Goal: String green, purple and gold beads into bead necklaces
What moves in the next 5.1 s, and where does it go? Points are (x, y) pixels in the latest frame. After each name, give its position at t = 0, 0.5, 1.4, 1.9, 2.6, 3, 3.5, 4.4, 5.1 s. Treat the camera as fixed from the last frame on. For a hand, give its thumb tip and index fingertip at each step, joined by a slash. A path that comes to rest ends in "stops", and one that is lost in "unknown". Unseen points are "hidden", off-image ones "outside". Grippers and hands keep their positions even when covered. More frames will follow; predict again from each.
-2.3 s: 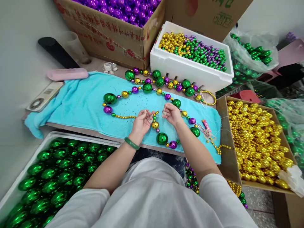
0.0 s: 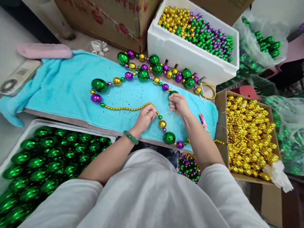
green, purple and gold bead necklace: (161, 118) (161, 120) (160, 120) (160, 118) (159, 115) (153, 114) (152, 113) (152, 118) (152, 115)
left hand: (158, 111)/(154, 114) (158, 118)/(155, 119) (156, 120)/(154, 123) (157, 117)/(155, 121) (157, 117)/(154, 118) (151, 115)/(148, 118) (147, 110)/(146, 116) (148, 117)/(150, 121) (146, 114)/(150, 114)
right hand: (168, 98)/(174, 99) (165, 94)/(172, 96) (165, 96)/(172, 97) (165, 95)/(171, 96) (134, 135)/(134, 135) (143, 131)/(146, 129) (151, 116)/(148, 114) (154, 98)/(162, 101) (153, 96)/(159, 101)

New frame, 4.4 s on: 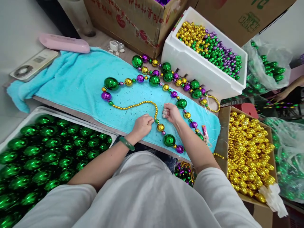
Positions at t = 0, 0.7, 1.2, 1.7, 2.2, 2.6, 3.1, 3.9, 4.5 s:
left hand: (153, 121)/(154, 124) (152, 117)/(155, 117) (155, 111)/(157, 111) (155, 111)/(158, 111) (153, 111)/(155, 112) (153, 112)/(156, 112) (152, 113)/(154, 114) (152, 112)/(153, 114) (138, 118)/(139, 123)
right hand: (162, 103)/(169, 107) (161, 101)/(167, 106) (163, 108)/(163, 104) (157, 112)/(156, 113) (159, 110)/(157, 110) (156, 112)/(155, 113) (158, 112)/(155, 113) (162, 112)/(161, 110) (175, 112)/(177, 114)

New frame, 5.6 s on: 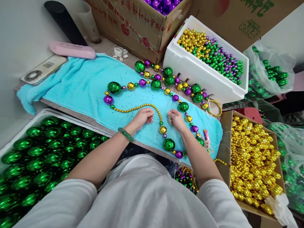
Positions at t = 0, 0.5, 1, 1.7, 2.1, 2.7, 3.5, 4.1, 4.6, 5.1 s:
green, purple and gold bead necklace: (161, 123) (162, 122) (160, 123) (163, 122) (162, 121) (162, 122) (163, 121) (163, 117) (164, 121) (164, 123)
left hand: (154, 112)/(152, 116) (155, 106)/(154, 109) (155, 111)/(153, 115) (166, 115)/(165, 116) (164, 113)/(164, 114) (164, 114)/(167, 111) (159, 111)/(159, 111) (156, 106)/(156, 106) (163, 112)/(161, 114) (163, 113)/(161, 115)

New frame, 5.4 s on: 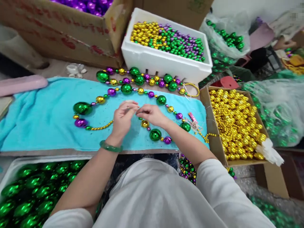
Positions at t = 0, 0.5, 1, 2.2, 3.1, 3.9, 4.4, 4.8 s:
green, purple and gold bead necklace: (141, 118) (148, 107) (155, 124) (159, 116) (158, 119) (160, 123) (159, 120) (161, 120)
small thread snips: (193, 125) (193, 125) (193, 125) (169, 117) (169, 118) (177, 116) (204, 145) (193, 132)
left hand: (137, 107)/(138, 109) (140, 101)/(140, 93) (163, 119)/(157, 118) (166, 108)/(162, 110) (166, 112)/(162, 113) (170, 116)/(165, 118) (166, 114)/(162, 115) (163, 117)/(161, 114)
right hand: (137, 115)/(138, 116) (157, 54)/(141, 69) unknown

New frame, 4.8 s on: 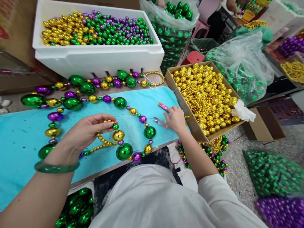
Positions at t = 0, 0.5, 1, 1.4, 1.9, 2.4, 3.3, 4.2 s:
pink lighter: (164, 107) (177, 104) (137, 121) (125, 118) (125, 119) (124, 119) (124, 116) hidden
left hand: (116, 123)/(115, 119) (117, 122)/(113, 118) (117, 120)/(114, 116) (114, 119)/(114, 115) (116, 121)/(117, 117) (118, 122)/(118, 118) (118, 122)/(119, 118) (109, 122)/(110, 118)
right hand: (164, 114)/(165, 112) (177, 109)/(176, 109) (141, 117)/(136, 118) (129, 114)/(125, 115) (125, 112)/(131, 123) (124, 113)/(130, 124) (122, 115)/(132, 124) (147, 108)/(149, 105)

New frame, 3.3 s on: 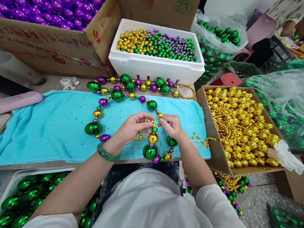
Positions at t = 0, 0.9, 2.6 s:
left hand: (155, 124)/(154, 120) (148, 122)/(148, 118) (231, 120)/(241, 77)
right hand: (159, 119)/(162, 129) (173, 117)/(176, 115) unknown

